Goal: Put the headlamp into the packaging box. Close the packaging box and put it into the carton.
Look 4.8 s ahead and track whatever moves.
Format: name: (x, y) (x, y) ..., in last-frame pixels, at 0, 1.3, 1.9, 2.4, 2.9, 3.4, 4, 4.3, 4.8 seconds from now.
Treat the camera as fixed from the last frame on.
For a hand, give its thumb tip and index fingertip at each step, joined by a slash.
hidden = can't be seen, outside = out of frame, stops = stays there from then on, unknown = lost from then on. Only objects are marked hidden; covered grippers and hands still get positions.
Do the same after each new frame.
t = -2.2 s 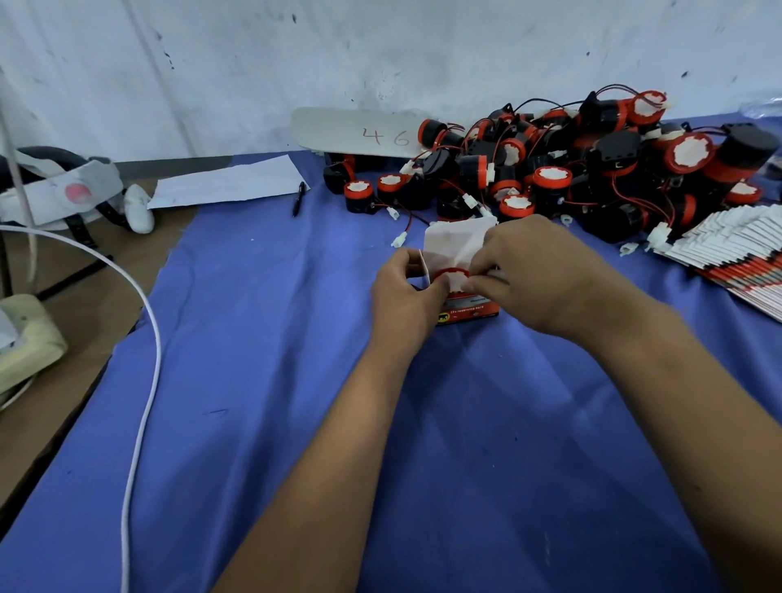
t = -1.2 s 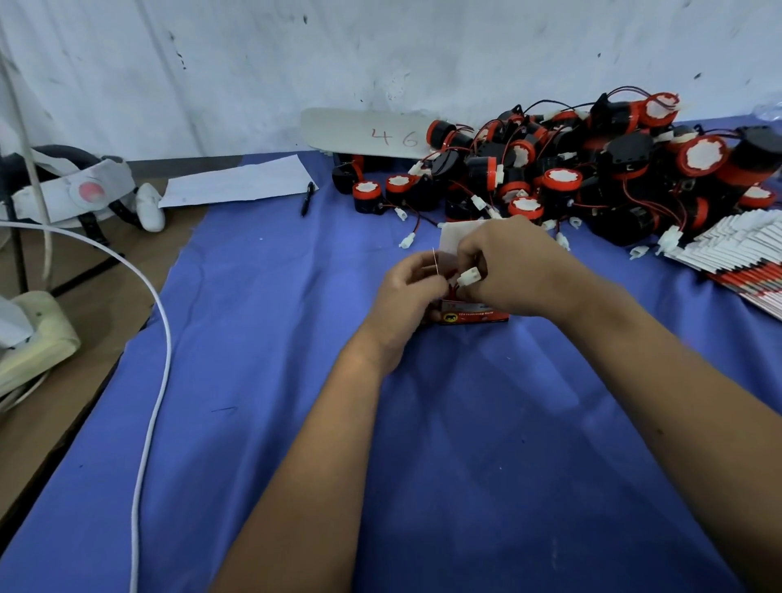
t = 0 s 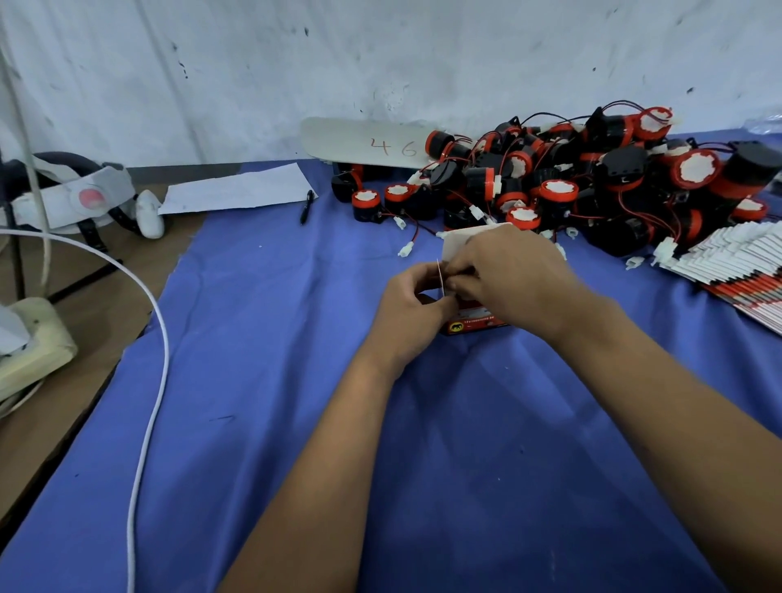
small red packaging box: (469, 312) (467, 292) (479, 303) (478, 305) (468, 306) stops
left hand: (449, 302)/(458, 275) (465, 320)/(457, 268) (463, 309)/(472, 270) (458, 293)/(458, 301) (426, 285)/(447, 277) (459, 312)/(455, 280) (460, 321)/(455, 280) (463, 325)/(458, 276) (447, 295)/(453, 284)
right hand: (449, 273)/(445, 286) (466, 275)/(463, 284) (498, 268)/(497, 256) (498, 284)/(508, 256) (476, 298)/(469, 283) (473, 316)/(472, 287) (476, 313)/(468, 290) (479, 302)/(471, 282) (482, 299)/(477, 286)

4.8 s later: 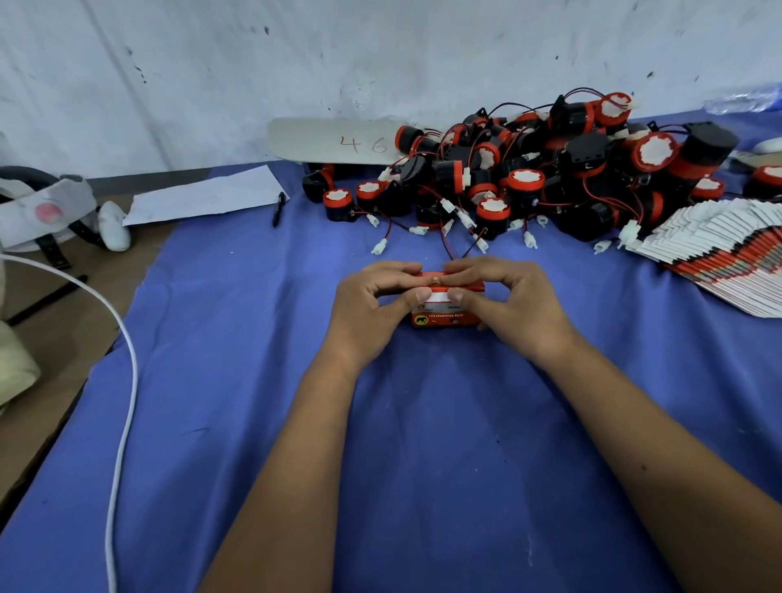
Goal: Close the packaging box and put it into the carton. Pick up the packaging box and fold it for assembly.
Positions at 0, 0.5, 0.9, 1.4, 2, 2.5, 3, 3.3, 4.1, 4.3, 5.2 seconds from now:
small red packaging box: (444, 303) (445, 303) (449, 303) (449, 301) (452, 296) (608, 298) hidden hidden hidden hidden hidden
small red packaging box: hidden hidden hidden hidden outside outside outside outside outside (748, 226) (442, 275)
left hand: (420, 290)/(424, 279) (423, 289)/(424, 277) (431, 300)/(432, 289) (430, 314)/(432, 297) (438, 311)/(445, 297) (601, 306)/(613, 282) unknown
right hand: (454, 292)/(447, 279) (455, 292)/(448, 280) (458, 290)/(453, 284) (469, 309)/(457, 292) (461, 309)/(467, 299) (650, 312)/(634, 281) unknown

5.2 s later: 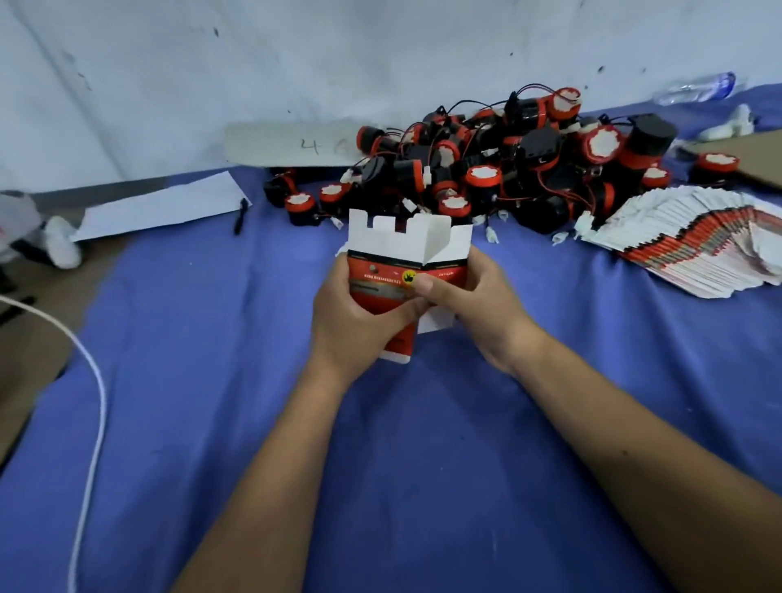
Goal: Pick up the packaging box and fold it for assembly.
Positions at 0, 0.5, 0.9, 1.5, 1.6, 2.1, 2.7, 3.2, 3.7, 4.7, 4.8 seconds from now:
small red packaging box: (403, 275) (419, 247) (399, 286) (413, 277) (423, 277) (401, 279) (431, 273) (428, 276) (392, 279) (433, 268) (433, 269)
left hand: (428, 296)/(384, 253) (410, 276)/(378, 229) (395, 267)/(386, 243) (414, 278)/(389, 241) (428, 286)/(397, 238) (411, 260)/(394, 250) (416, 265)/(403, 228) (412, 269)/(398, 225) (373, 287)/(372, 223) (439, 301)/(416, 231) (437, 301)/(414, 229)
right hand: (412, 277)/(416, 245) (430, 281)/(439, 221) (409, 318)/(401, 238) (412, 287)/(420, 242) (427, 286)/(424, 243) (404, 298)/(423, 222) (432, 267)/(422, 222) (441, 251)/(425, 222) (395, 289)/(378, 249) (429, 264)/(428, 248) (426, 265)/(429, 242)

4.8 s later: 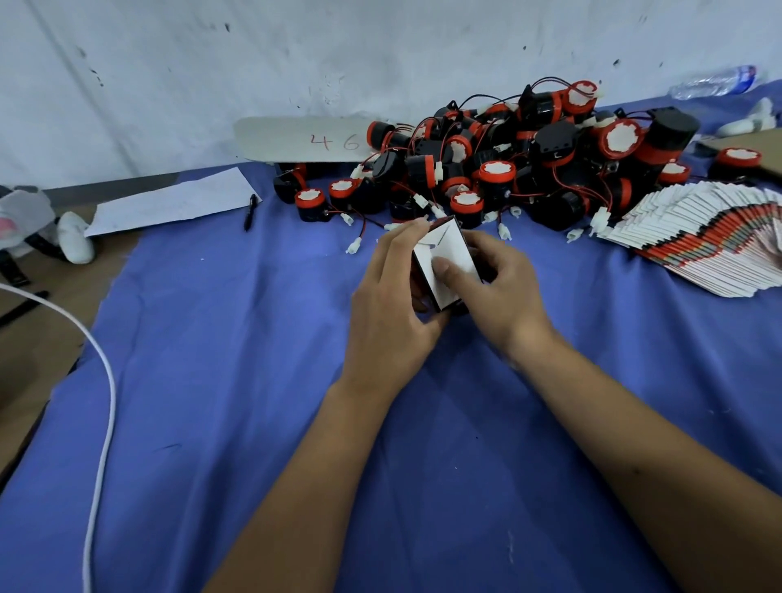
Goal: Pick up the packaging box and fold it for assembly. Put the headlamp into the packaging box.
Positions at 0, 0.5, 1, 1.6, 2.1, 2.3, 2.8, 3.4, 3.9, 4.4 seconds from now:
small red packaging box: (445, 265) (437, 269) (447, 258) (409, 275) (414, 274) (414, 275) (406, 272) (416, 294) (414, 289) (422, 290)
red and black headlamp: (495, 180) (495, 180) (495, 180) (495, 180) (495, 180) (496, 182) (496, 220) (421, 273) stops
left hand: (449, 299)/(428, 225) (453, 298)/(426, 229) (442, 310)/(417, 245) (370, 275)/(371, 271) (382, 271)/(383, 275) (383, 271)/(384, 273) (376, 269)/(376, 262) (386, 259)/(404, 279) (389, 254)/(409, 255) (401, 258)/(396, 274)
right hand: (438, 262)/(441, 238) (444, 280)/(450, 251) (442, 299)/(450, 261) (458, 265)/(435, 260) (473, 232)/(477, 161) (469, 225)/(471, 209) (465, 235)/(502, 192) (416, 298)/(426, 244) (412, 290)/(422, 251) (460, 263)/(486, 288)

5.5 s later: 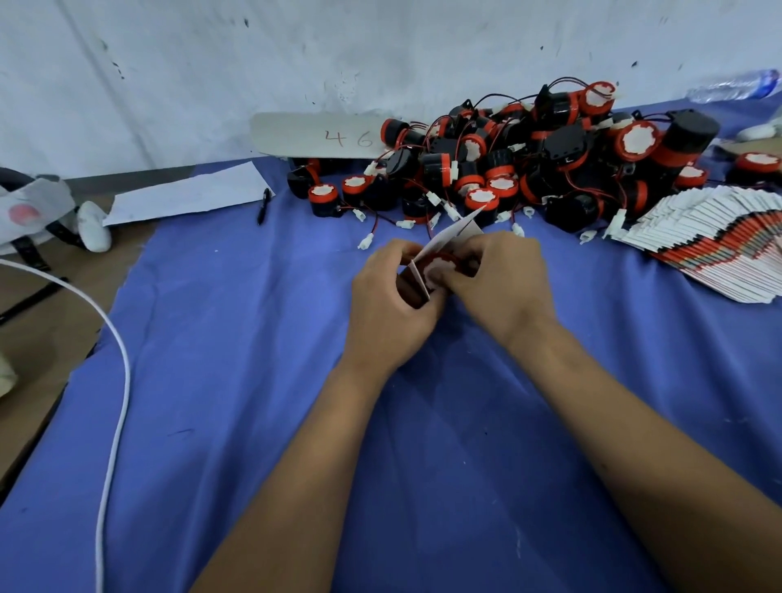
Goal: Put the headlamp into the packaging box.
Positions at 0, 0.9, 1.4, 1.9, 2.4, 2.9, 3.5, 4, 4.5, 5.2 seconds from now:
small red packaging box: (434, 271) (421, 266) (445, 268) (452, 266) (457, 264) (444, 249) (444, 250) (452, 264) (444, 270) (444, 271)
red and black headlamp: (440, 269) (433, 269) (443, 269) (453, 270) (456, 267) hidden hidden hidden hidden hidden
left hand: (441, 284)/(431, 260) (436, 303)/(410, 263) (425, 299)/(443, 259) (423, 302)/(434, 299) (425, 302)/(438, 291) (442, 305)/(450, 285) (440, 310)/(456, 279) (431, 298)/(444, 294) (461, 304)/(415, 246) (459, 301)/(415, 259)
right hand: (436, 266)/(443, 271) (428, 268)/(455, 272) (458, 260)/(464, 266) (498, 241)/(481, 239) (474, 210)/(460, 207) (471, 249)/(463, 253) (473, 248)/(464, 246) (451, 259)/(449, 266) (451, 259)/(440, 255) (454, 279)/(469, 293)

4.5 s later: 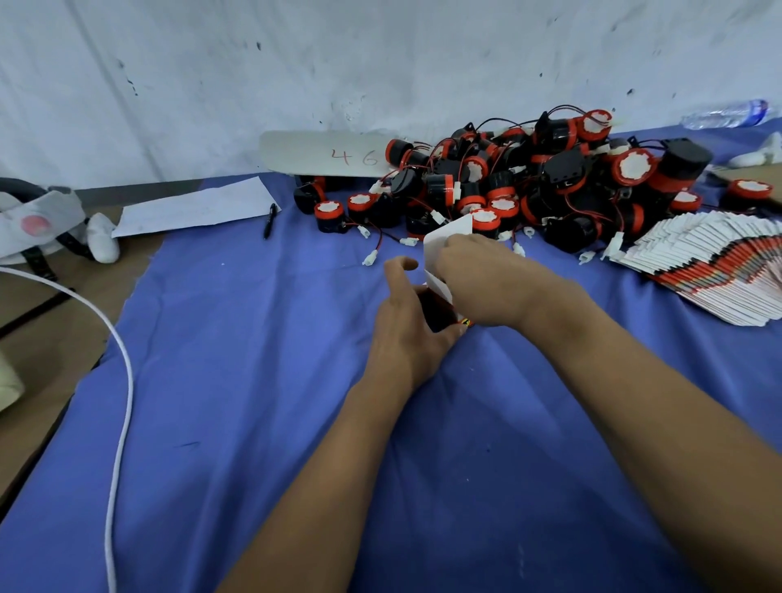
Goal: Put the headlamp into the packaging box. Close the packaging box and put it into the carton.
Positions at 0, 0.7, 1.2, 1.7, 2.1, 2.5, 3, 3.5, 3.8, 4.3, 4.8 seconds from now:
small red packaging box: (447, 289) (448, 289) (454, 294) (446, 295) (443, 296) (449, 301) (453, 307) (447, 309) stops
left hand: (463, 322)/(420, 265) (462, 319)/(420, 278) (458, 329)/(421, 283) (451, 333)/(419, 284) (453, 330)/(415, 287) (428, 332)/(428, 295) (437, 312)/(431, 297) (441, 311)/(431, 286) (433, 326)/(409, 298) (434, 321)/(431, 305) (432, 333)/(423, 281)
right hand: (454, 278)/(444, 274) (457, 298)/(472, 312) (458, 285)/(436, 283) (455, 302)/(454, 318) (452, 310)/(477, 329) (480, 267)/(484, 248) (463, 290)/(460, 264) (454, 295)/(448, 284) (449, 310)/(447, 288) (446, 325)/(446, 304) (449, 314)/(443, 298)

